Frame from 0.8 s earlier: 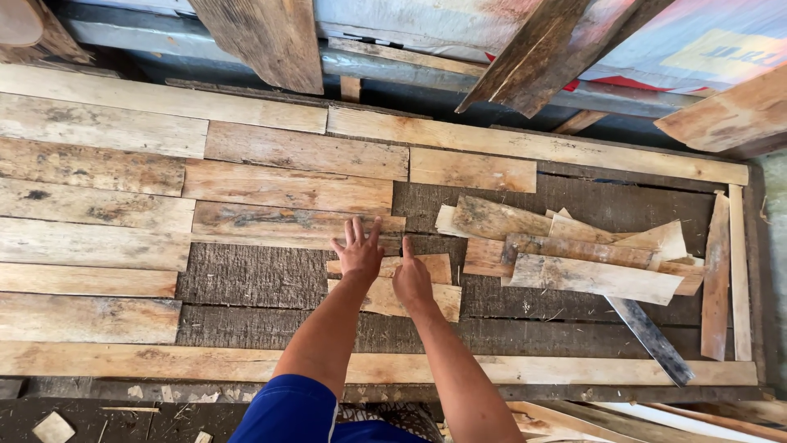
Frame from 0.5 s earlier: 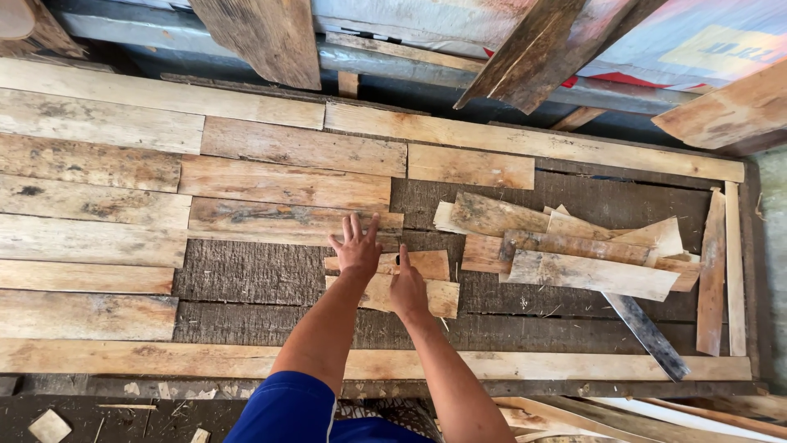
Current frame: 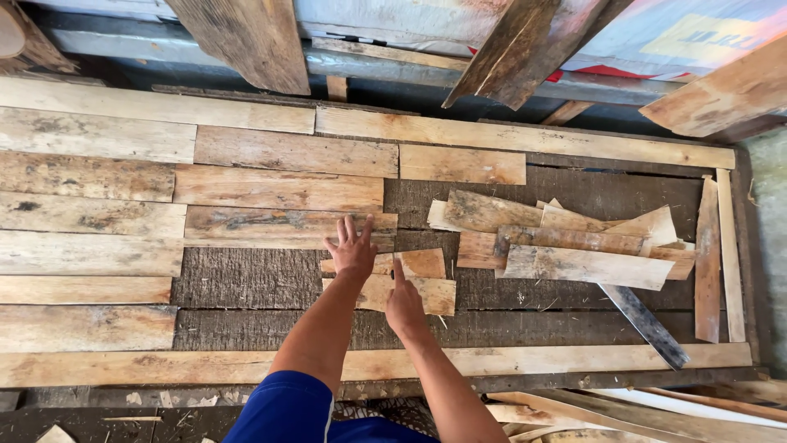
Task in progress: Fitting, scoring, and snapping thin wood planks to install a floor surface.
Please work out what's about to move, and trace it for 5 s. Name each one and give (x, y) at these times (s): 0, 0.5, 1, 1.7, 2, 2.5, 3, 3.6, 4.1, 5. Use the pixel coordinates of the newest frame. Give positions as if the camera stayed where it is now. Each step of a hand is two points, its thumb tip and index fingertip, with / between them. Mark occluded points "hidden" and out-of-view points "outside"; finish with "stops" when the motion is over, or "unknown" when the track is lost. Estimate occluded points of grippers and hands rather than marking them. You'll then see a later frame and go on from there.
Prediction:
small dark utility knife: (393, 272) (402, 244) (398, 241) (396, 252) (394, 263) (393, 278) (399, 241) (397, 238) (395, 248) (398, 240)
right hand: (392, 291)/(402, 258) (401, 260)/(409, 227) (399, 254)/(406, 225) (395, 266)/(404, 237) (391, 279)/(402, 251) (393, 295)/(403, 264) (400, 255)/(407, 224) (396, 255)/(405, 225) (394, 264)/(403, 234) (399, 255)/(408, 226)

